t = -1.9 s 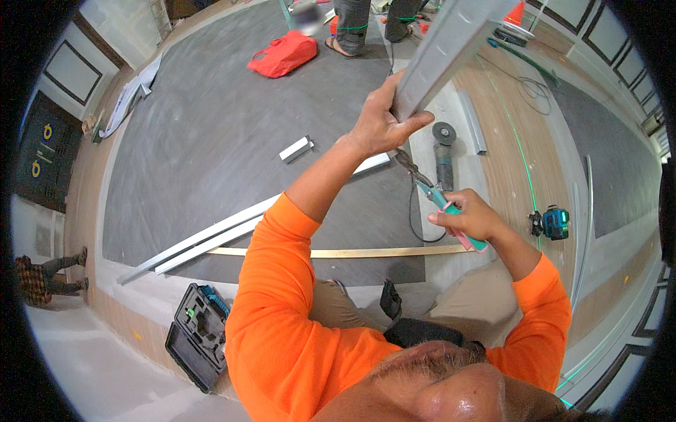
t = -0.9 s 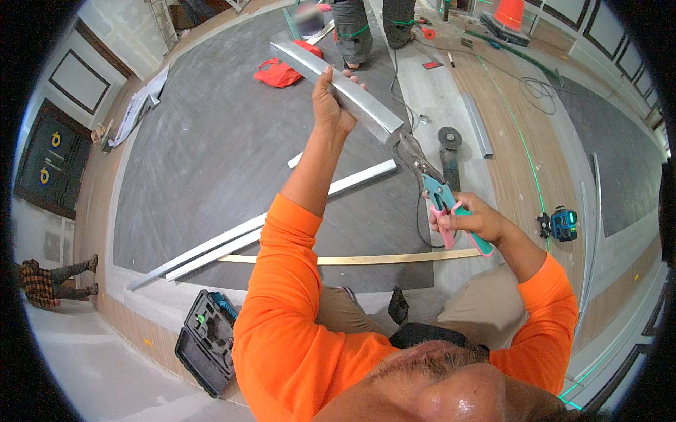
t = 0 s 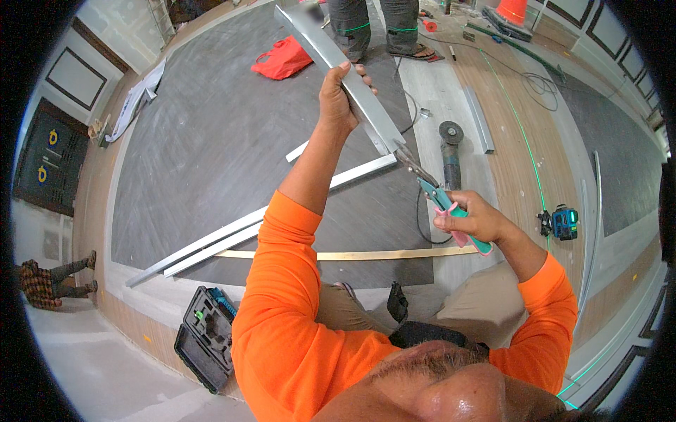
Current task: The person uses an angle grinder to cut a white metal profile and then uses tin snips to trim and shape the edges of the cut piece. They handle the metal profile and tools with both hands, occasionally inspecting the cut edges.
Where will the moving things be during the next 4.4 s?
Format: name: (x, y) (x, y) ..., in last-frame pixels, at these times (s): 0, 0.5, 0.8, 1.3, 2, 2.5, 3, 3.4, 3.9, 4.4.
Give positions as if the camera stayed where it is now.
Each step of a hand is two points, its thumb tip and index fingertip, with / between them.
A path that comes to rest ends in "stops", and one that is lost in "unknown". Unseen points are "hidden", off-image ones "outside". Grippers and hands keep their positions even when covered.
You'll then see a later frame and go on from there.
short silver metal profile: (344, 74) (378, 63) (399, 65) (331, 100) (415, 114) (488, 145) (511, 181) (506, 165) stops
short silver metal profile: (480, 119) (480, 119) (480, 119) (480, 119) (480, 119) (480, 119) (480, 119) (480, 119) (479, 117) (492, 88)
teal and pink tin snips: (437, 195) (435, 205) (433, 208) (452, 180) (522, 206) (545, 209) (567, 229) (569, 237) (571, 240) (554, 207)
left hand: (345, 64)/(349, 58) (398, 97)/(394, 82) (410, 104)/(407, 93) (327, 87)/(332, 92) (421, 115)/(406, 108) (487, 165)/(482, 155) (507, 191)/(504, 192) (497, 168)/(487, 167) (487, 146)/(470, 136) (500, 122)/(498, 116)
right hand: (437, 223)/(444, 221) (435, 227)/(446, 232) (433, 230)/(439, 233) (453, 200)/(443, 198) (532, 238)/(504, 210) (557, 236)/(528, 213) (572, 247)/(546, 233) (579, 254)/(552, 237) (582, 256)/(552, 242) (561, 238)/(535, 212)

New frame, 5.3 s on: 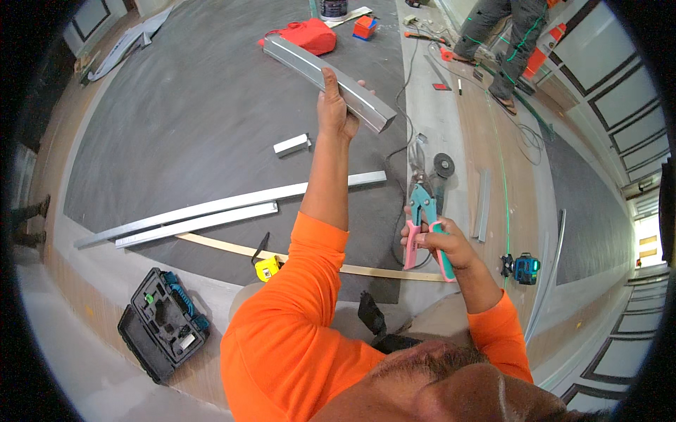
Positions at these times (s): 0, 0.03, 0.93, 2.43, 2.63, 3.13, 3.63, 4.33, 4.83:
short silver metal profile: (330, 80) (328, 79) (354, 74) (346, 76) (327, 74) (334, 91) (339, 88) (381, 83) (337, 73)
teal and pink tin snips: (424, 203) (418, 201) (415, 211) (429, 219) (427, 214) (426, 213) (427, 218) (422, 226) (427, 215)
left hand: (321, 67)/(346, 73) (316, 68)/(342, 73) (345, 69)/(364, 81) (376, 72)/(344, 62) (341, 70)/(332, 67) (296, 78)/(327, 68) (303, 76)/(342, 57) (387, 104)/(395, 69) (352, 68)/(342, 61)
right hand: (421, 237)/(409, 212) (417, 239)/(404, 213) (410, 243)/(411, 229) (419, 242)/(423, 227) (422, 240)/(420, 233) (429, 243)/(424, 237) (427, 250)/(429, 244) (423, 251)/(433, 254) (427, 240)/(426, 239)

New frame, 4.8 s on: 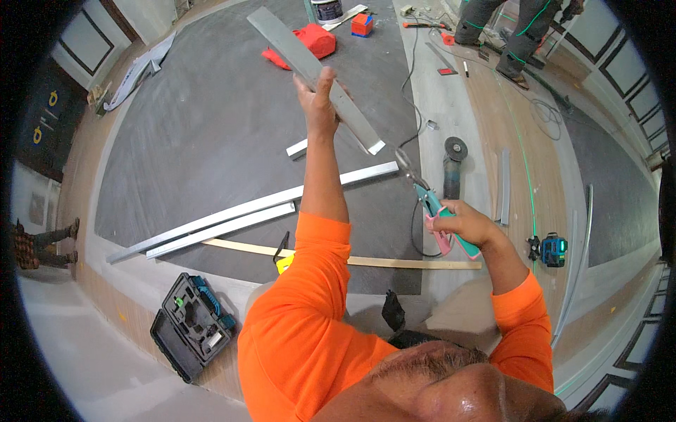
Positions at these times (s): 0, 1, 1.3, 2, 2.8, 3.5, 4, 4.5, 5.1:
short silver metal profile: (317, 78) (458, 126) (474, 125) (351, 78) (347, 74) (393, 58) (323, 75) (331, 90) (340, 92)
teal and pink tin snips: (429, 200) (482, 156) (486, 164) (466, 172) (432, 199) (428, 205) (435, 200) (431, 202) (431, 205)
left hand: (329, 71)/(323, 66) (440, 135)/(460, 114) (459, 130)/(457, 120) (357, 74)/(357, 76) (352, 69)/(353, 72) (406, 102)/(389, 67) (330, 74)/(334, 71) (307, 77)/(327, 72) (324, 75)/(338, 78)
right hand: (429, 226)/(431, 224) (474, 178)/(452, 165) (467, 183)/(455, 166) (457, 208)/(452, 182) (426, 231)/(437, 221) (424, 228)/(436, 231) (430, 224)/(433, 220) (434, 227)/(427, 224) (432, 235)/(435, 231)

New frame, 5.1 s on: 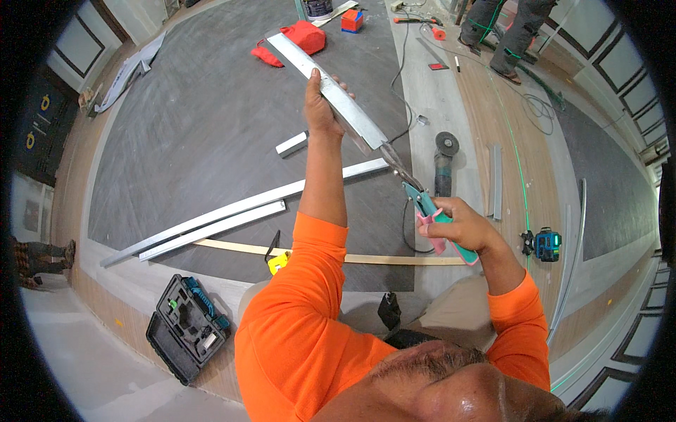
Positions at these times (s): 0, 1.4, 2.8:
short silver metal profile: (328, 89) (335, 92) (476, 150)
teal and pink tin snips: (421, 202) (457, 181) (568, 249)
left hand: (311, 72)/(326, 74) (319, 76)/(326, 74) (487, 167)/(463, 145)
right hand: (423, 232)/(427, 228) (467, 205)/(441, 196) (570, 272)/(552, 249)

